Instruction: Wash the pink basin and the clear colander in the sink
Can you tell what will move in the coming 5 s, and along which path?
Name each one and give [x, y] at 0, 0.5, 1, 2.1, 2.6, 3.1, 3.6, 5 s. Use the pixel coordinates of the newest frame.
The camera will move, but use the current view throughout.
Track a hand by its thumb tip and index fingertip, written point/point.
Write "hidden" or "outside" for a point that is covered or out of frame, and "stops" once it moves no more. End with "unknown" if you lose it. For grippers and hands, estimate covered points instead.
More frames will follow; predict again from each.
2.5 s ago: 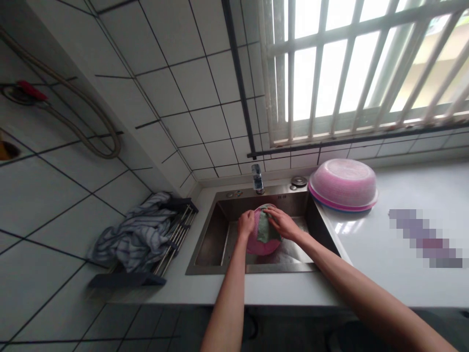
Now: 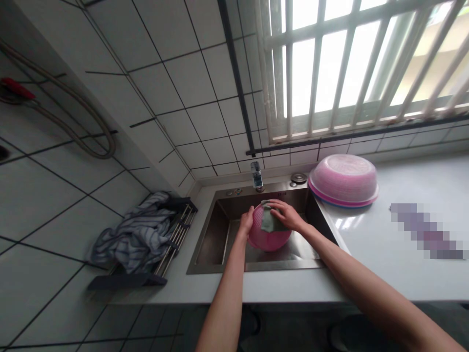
right hand: [269, 216]/[261, 211] [269, 217]/[261, 213] [268, 221]/[259, 218] [266, 222]/[257, 217] [266, 223]/[256, 218] [266, 225]/[256, 220] [267, 222]/[257, 217] [274, 210]/[267, 205]

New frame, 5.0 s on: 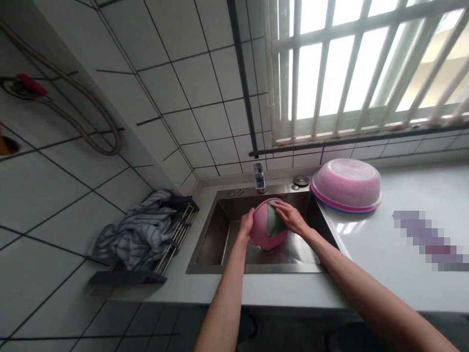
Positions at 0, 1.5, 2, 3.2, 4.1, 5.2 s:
small pink mesh colander: [267, 225] [267, 228] [267, 228] [270, 229] [266, 235] [269, 227]
green dishcloth: [274, 219] [271, 221] [268, 222] [272, 224] [265, 229] [272, 223]
right hand: [275, 211]/[268, 206] [271, 216]/[265, 207] [267, 224]/[261, 212] [263, 229]/[256, 220] [266, 222]/[258, 216] [272, 215]/[263, 210]

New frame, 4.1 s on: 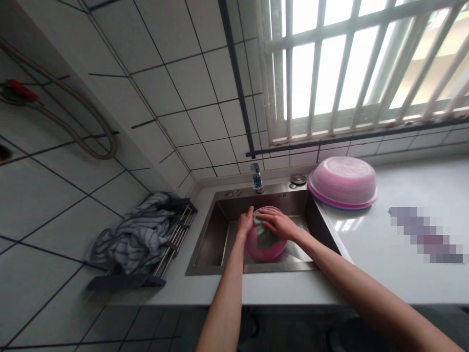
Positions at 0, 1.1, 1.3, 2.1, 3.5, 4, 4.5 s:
small pink mesh colander: [265, 235] [268, 227] stops
green dishcloth: [264, 229] [271, 223] [273, 226] [273, 218] [272, 219] [275, 222] [270, 218]
left hand: [253, 206]/[257, 219] [258, 205]/[260, 216] [260, 205]/[263, 217] [254, 204]/[259, 217] [253, 209]/[258, 208] [255, 206]/[257, 218] [252, 205]/[255, 213]
right hand: [265, 222]/[257, 216] [271, 215]/[262, 210] [270, 219]/[261, 214] [268, 219]/[262, 211] [268, 221]/[261, 213] [270, 217]/[264, 208] [265, 223]/[256, 216]

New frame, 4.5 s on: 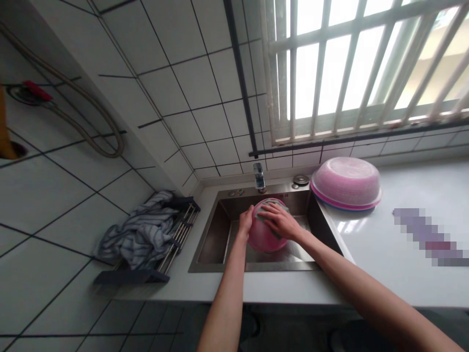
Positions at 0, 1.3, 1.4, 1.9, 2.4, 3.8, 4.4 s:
green dishcloth: [272, 217] [278, 221] [275, 218] [280, 221] [280, 223] [278, 217] [267, 223]
left hand: [254, 204]/[257, 212] [260, 205]/[263, 213] [260, 205]/[263, 213] [263, 205]/[267, 213] [261, 205]/[265, 215] [261, 206]/[265, 213] [257, 205]/[258, 216]
right hand: [267, 221]/[258, 214] [272, 216]/[266, 208] [269, 222]/[260, 216] [272, 217]/[266, 210] [270, 219]/[263, 212] stops

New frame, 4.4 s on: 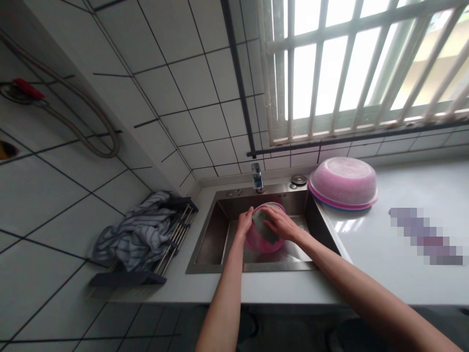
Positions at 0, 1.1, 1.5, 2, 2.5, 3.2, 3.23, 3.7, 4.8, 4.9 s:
right hand: [266, 222]/[258, 210] [266, 220]/[260, 212] [260, 226]/[253, 219] [271, 214]/[266, 207] [268, 221]/[260, 214] [275, 214]/[268, 207] [273, 216]/[266, 209] [273, 215]/[267, 208] [264, 227]/[251, 223] [267, 225]/[255, 220]

